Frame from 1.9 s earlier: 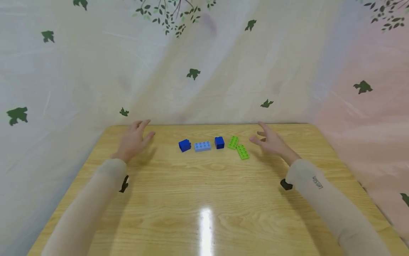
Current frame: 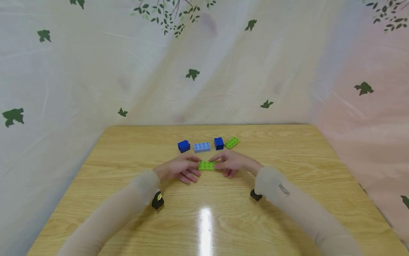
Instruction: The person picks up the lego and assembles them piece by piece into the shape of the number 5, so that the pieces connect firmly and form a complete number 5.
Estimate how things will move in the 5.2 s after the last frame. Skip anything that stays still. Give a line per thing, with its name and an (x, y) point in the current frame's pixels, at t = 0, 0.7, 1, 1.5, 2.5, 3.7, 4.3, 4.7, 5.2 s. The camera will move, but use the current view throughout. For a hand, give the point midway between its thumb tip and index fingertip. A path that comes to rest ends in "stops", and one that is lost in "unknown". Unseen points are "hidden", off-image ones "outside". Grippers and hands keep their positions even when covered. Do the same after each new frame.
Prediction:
dark blue square lego brick: (219, 144) (219, 144) (219, 144) (219, 144) (216, 152) (216, 156) (217, 159) (215, 160) (212, 163)
right hand: (212, 164) (213, 164) (214, 165) (223, 142) (218, 146) (216, 154) (217, 155) (215, 158) (213, 162)

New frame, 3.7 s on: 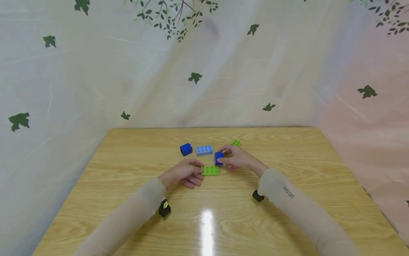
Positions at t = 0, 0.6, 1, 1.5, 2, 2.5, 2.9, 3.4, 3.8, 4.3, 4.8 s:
dark blue square lego brick: (219, 159) (220, 161) (217, 163) (215, 165) stops
right hand: (219, 156) (220, 158) (218, 161) (215, 165) (215, 164) (215, 165) (215, 166) (215, 166) (214, 166) (214, 167) (214, 162)

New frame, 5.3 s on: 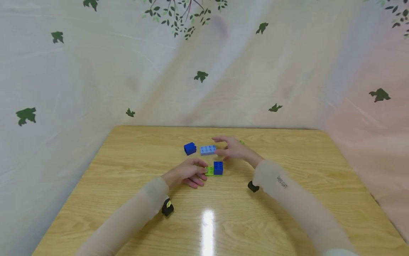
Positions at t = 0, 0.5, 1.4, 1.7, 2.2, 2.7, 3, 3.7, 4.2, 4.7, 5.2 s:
light blue long lego brick: (208, 150) (208, 150) (209, 151) (209, 151) (210, 152) (215, 152) (213, 150) (214, 153) (213, 159) (215, 163) (215, 163)
left hand: (208, 169) (208, 168) (208, 169) (208, 169) (208, 169) (206, 162) (207, 153) (211, 155) (210, 159) (212, 162) (211, 164)
right hand: (215, 145) (209, 150) (210, 151) (211, 152) (213, 153) (217, 148) (216, 146) (219, 152) (219, 159) (220, 163) (220, 163)

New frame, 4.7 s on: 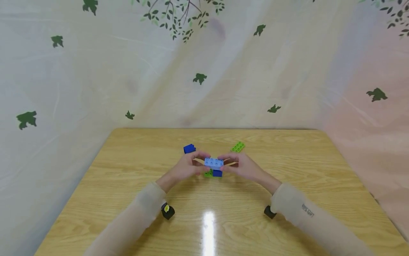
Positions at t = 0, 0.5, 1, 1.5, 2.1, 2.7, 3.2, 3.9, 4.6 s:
left hand: (211, 163) (211, 165) (211, 164) (210, 164) (210, 164) (210, 164) (210, 165) (207, 162) (194, 136)

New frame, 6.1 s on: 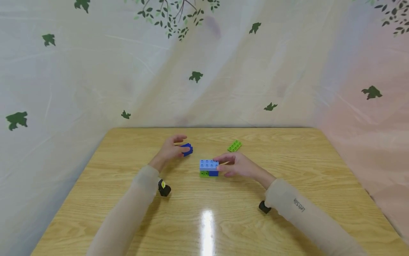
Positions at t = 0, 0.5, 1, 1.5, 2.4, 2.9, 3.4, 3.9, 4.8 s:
dark blue square lego brick: (187, 149) (186, 149) (186, 150) (192, 152) (191, 153) (194, 155) (200, 157) (200, 158) (205, 159)
left hand: (189, 143) (189, 146) (190, 150) (192, 148) (191, 152) (194, 155) (201, 156) (202, 158) (208, 159)

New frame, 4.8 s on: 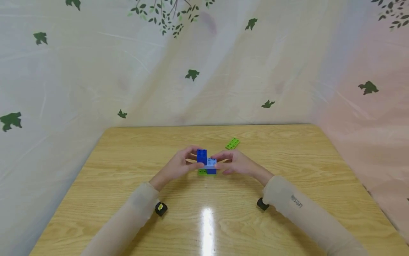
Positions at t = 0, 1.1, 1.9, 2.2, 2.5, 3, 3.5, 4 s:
right hand: (214, 162) (214, 162) (214, 162) (214, 162) (214, 162) (214, 162) (226, 144) (235, 142)

